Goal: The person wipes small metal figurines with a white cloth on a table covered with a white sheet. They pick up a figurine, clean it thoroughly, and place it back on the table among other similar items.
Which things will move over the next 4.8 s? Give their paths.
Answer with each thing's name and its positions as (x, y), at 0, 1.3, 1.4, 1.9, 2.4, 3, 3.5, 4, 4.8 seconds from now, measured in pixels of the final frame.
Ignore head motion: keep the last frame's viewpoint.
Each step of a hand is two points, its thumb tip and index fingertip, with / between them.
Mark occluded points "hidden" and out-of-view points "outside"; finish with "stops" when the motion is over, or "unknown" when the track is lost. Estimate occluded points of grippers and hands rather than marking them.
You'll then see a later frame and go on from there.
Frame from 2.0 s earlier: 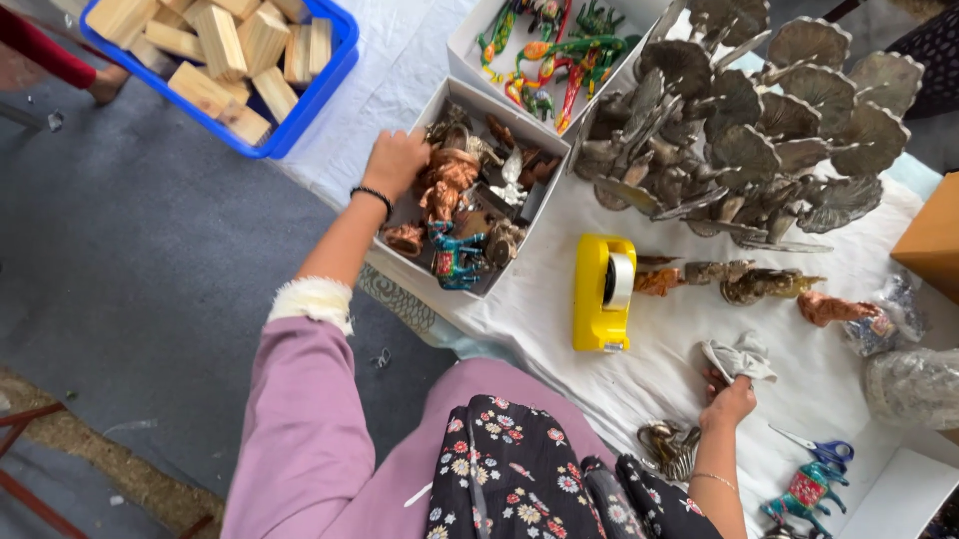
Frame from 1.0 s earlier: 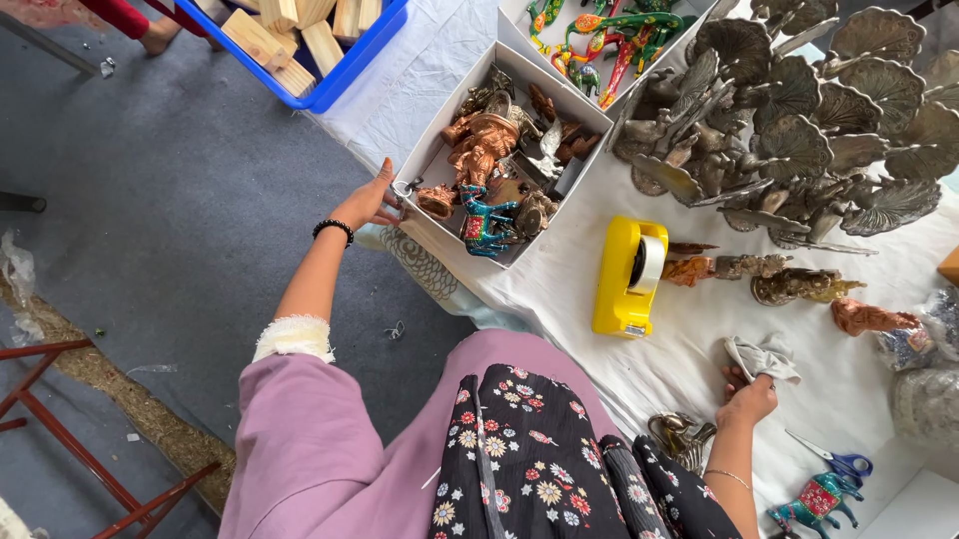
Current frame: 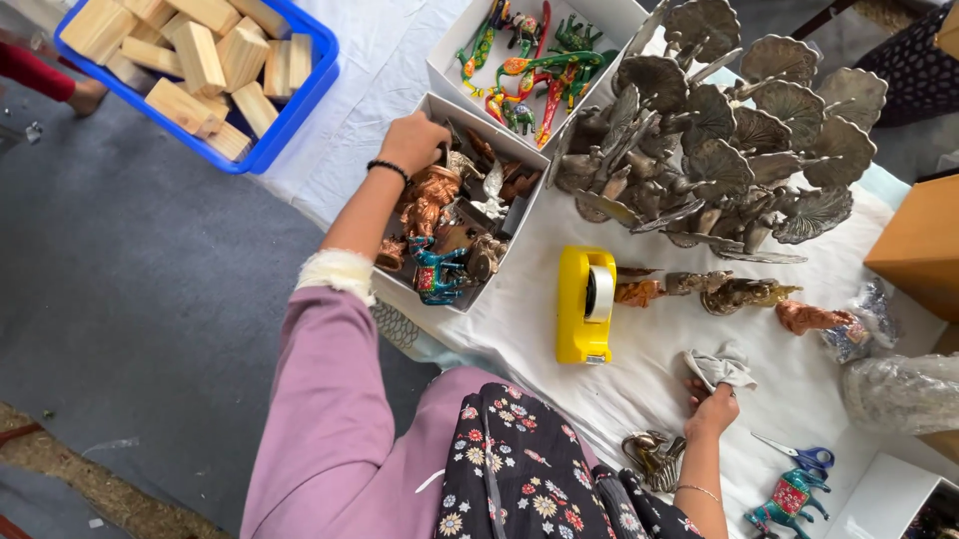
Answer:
white cloth: (722, 368) (698, 365) (704, 373) (792, 444) (738, 416) (726, 401) (717, 377) (747, 394) (703, 377)
silver figurine with round base: (454, 157) (634, 252) (712, 314) (770, 431) (725, 429) (692, 408) (707, 408) (697, 382) (663, 376)
left hand: (434, 153)/(439, 144) (594, 246)/(608, 244) (656, 297)/(670, 294) (749, 418)/(740, 416) (706, 425)/(705, 392) (664, 408)/(682, 375) (674, 408)/(689, 377) (660, 359)/(653, 380) (637, 362)/(642, 375)
right hand: (733, 374)/(712, 373) (712, 377)/(695, 371) (721, 385)/(697, 380) (796, 465)/(783, 452) (730, 432)/(737, 422) (735, 410)/(754, 406) (748, 377)/(733, 373) (776, 405)/(761, 397) (693, 401)/(702, 376)

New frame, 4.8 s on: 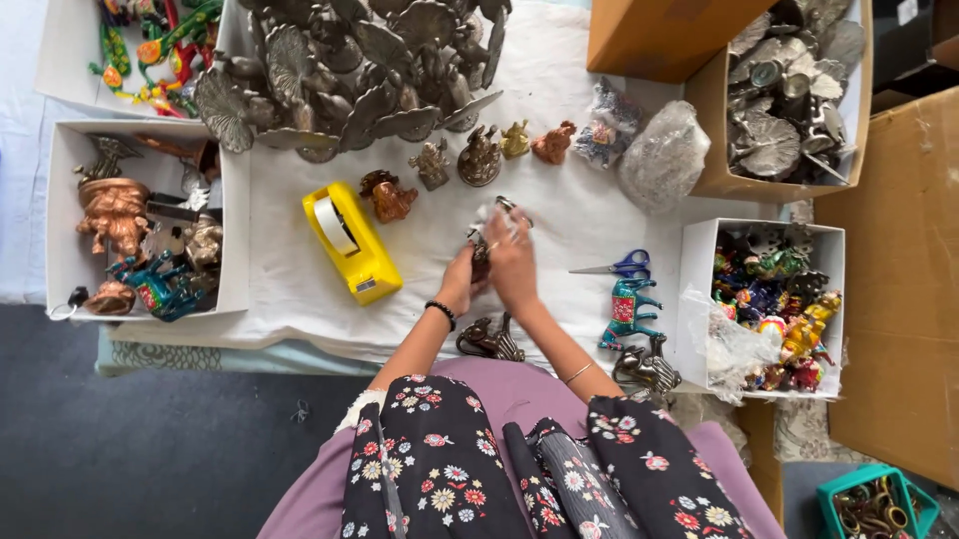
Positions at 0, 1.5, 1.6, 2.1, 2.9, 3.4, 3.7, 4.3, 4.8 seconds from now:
white cloth: (491, 219) (513, 212) (519, 206) (511, 226) (499, 224) (499, 220) (519, 239) (502, 220) (498, 214)
silver figurine with round base: (484, 240) (478, 238) (484, 227) (492, 269) (488, 243) (493, 244) (492, 260) (479, 244) (483, 226)
left hand: (468, 242)/(484, 251) (404, 359)/(387, 359) (417, 346)/(400, 352) (492, 293)/(489, 247) (491, 250)/(486, 255) (479, 239)/(477, 251) (486, 259)/(483, 237) (475, 235)/(473, 225) (461, 224)/(474, 220)
right hand: (497, 244)/(489, 218) (502, 241)/(491, 217) (511, 235)/(503, 206) (512, 256)/(495, 231) (506, 245)/(492, 230) (500, 245)/(489, 227) (496, 258)/(500, 233) (495, 244)/(491, 219) (487, 225)/(496, 215)

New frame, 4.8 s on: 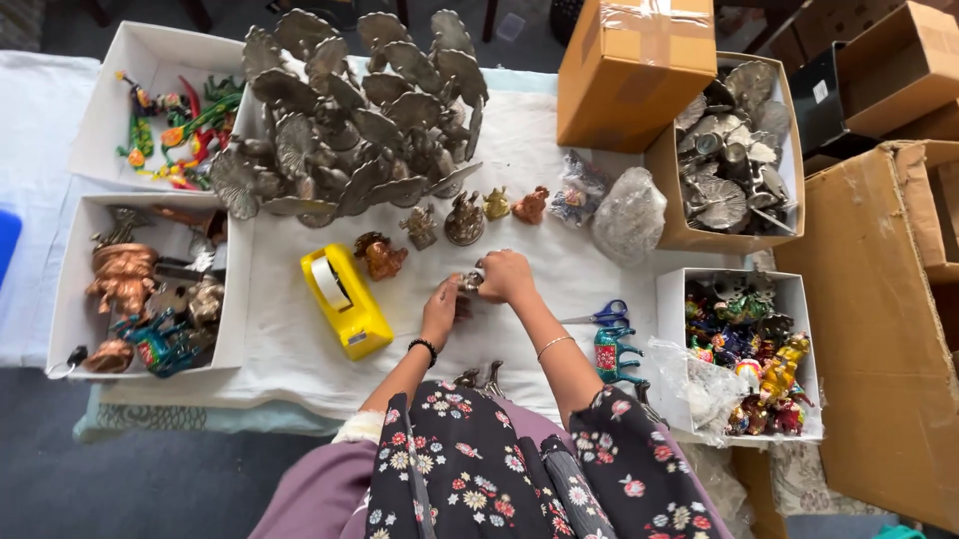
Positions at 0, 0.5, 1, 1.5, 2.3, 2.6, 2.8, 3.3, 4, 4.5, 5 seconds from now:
white cloth: (484, 270) (481, 264) (479, 278) (473, 296) (472, 308) (464, 300) (479, 300) (477, 303) (522, 269) (496, 294) (487, 294)
silver figurine with round base: (470, 281) (463, 275) (454, 297) (456, 298) (461, 303) (447, 309) (451, 308) (456, 315) (499, 299) (498, 311) (489, 314)
left hand: (451, 281)/(463, 277) (450, 300)/(464, 302) (460, 311)/(470, 319) (461, 297)/(479, 314) (465, 312)/(477, 317) (456, 318)/(475, 310) (460, 320)/(476, 315) (459, 322)/(473, 313) (502, 302)/(488, 291) (492, 327)/(474, 279) (497, 338)/(479, 275)
right hand: (474, 280)/(482, 271) (477, 275)/(480, 266) (468, 304)/(472, 269) (471, 313)/(476, 290) (464, 321)/(475, 285) (462, 327)/(451, 296) (467, 328)/(466, 288) (463, 317)/(471, 296) (519, 275)/(529, 259) (503, 314)/(495, 289) (500, 298)/(496, 286)

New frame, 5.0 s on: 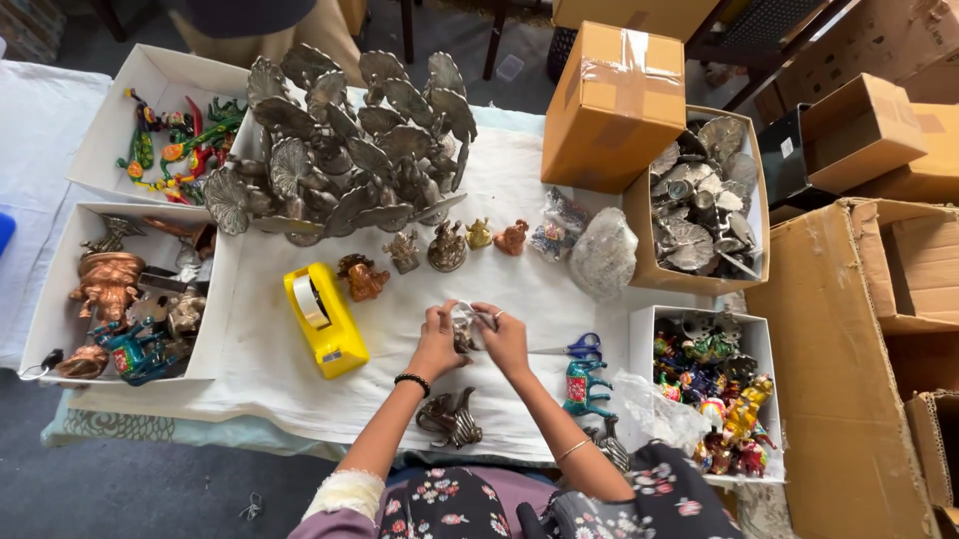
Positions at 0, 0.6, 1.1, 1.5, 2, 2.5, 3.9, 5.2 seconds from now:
white cloth: (463, 316) (434, 322) (441, 325) (441, 309) (436, 319) (427, 323) (437, 299) (439, 302)
silver figurine with round base: (465, 335) (478, 327) (474, 326) (455, 331) (444, 342) hidden (453, 319) (432, 319)
left hand: (470, 360)/(457, 297) (452, 337)/(458, 330) (451, 344)/(440, 308) (457, 356)/(442, 321) (457, 369)/(444, 333) (435, 338)/(440, 325) (433, 330)/(430, 316) (442, 339)/(439, 324)
right hand: (475, 321)/(473, 308) (434, 345)/(435, 319) (459, 359)/(444, 329) (420, 329)/(437, 295) (437, 344)/(446, 322) (420, 342)/(433, 309) (442, 332)/(430, 303) (437, 323)/(446, 300)

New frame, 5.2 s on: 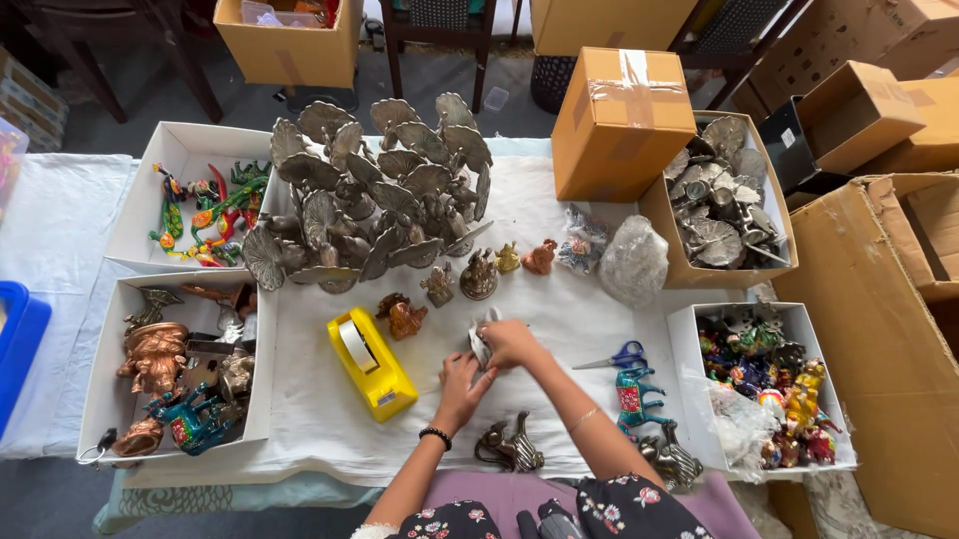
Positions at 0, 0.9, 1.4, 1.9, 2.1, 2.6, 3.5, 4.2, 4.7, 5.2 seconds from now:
white cloth: (482, 338) (505, 334) (489, 337) (486, 336) (485, 335) (494, 342) (513, 352) (496, 353) (484, 354) (506, 360)
silver figurine with round base: (481, 356) (480, 347) (479, 348) (486, 351) (478, 355) (479, 361) (496, 365) (494, 360) (504, 356) (491, 364)
left hand: (495, 375)/(487, 360) (484, 360)/(477, 361) (487, 360)/(479, 359) (481, 362)/(477, 349) (476, 371)/(475, 359) (481, 359)/(479, 363) (500, 381)/(494, 376) stops
right hand: (484, 359)/(488, 336) (490, 387)/(500, 342) (491, 374)/(489, 331) (520, 367)/(507, 332) (476, 348)/(477, 330) (492, 332)/(498, 336) (512, 355)/(505, 334) (517, 363)/(507, 338) (503, 360)/(495, 349) (516, 366)/(506, 347)

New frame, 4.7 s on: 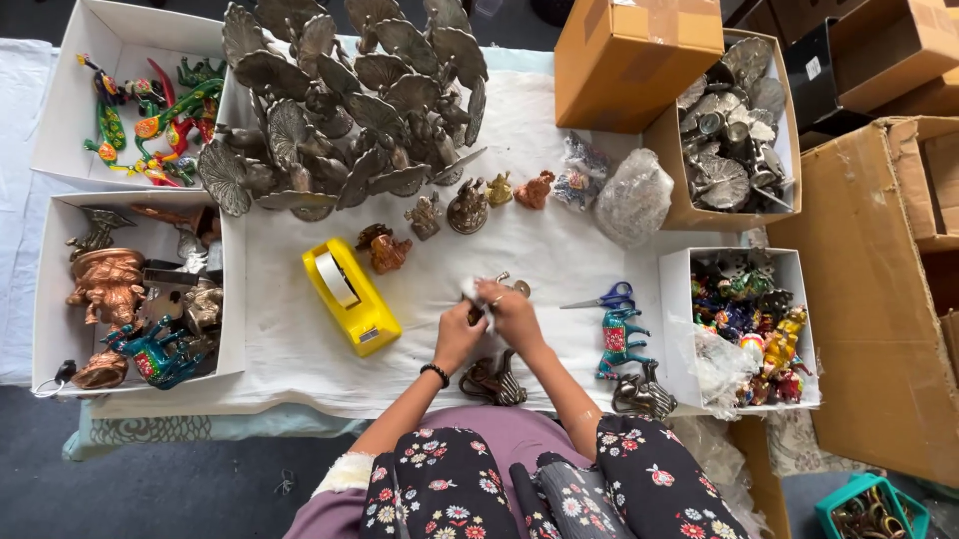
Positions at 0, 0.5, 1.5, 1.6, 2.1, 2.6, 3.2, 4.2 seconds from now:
white cloth: (475, 293) (498, 301) (493, 303) (511, 300) (497, 302) (500, 298) (525, 275) hidden
left hand: (487, 316)/(480, 309) (489, 317)/(477, 314) (489, 320)/(475, 316) (489, 318)/(475, 315) (488, 318)/(476, 312) (491, 321)/(476, 318) (487, 328)/(479, 308) (499, 300)/(486, 258)
right hand: (495, 301)/(487, 288) (509, 306)/(499, 287) (506, 307)/(500, 291) (512, 305)/(503, 293) (512, 301)/(506, 287) (508, 291)/(501, 282) (535, 276)/(526, 269) (508, 291)/(500, 267)

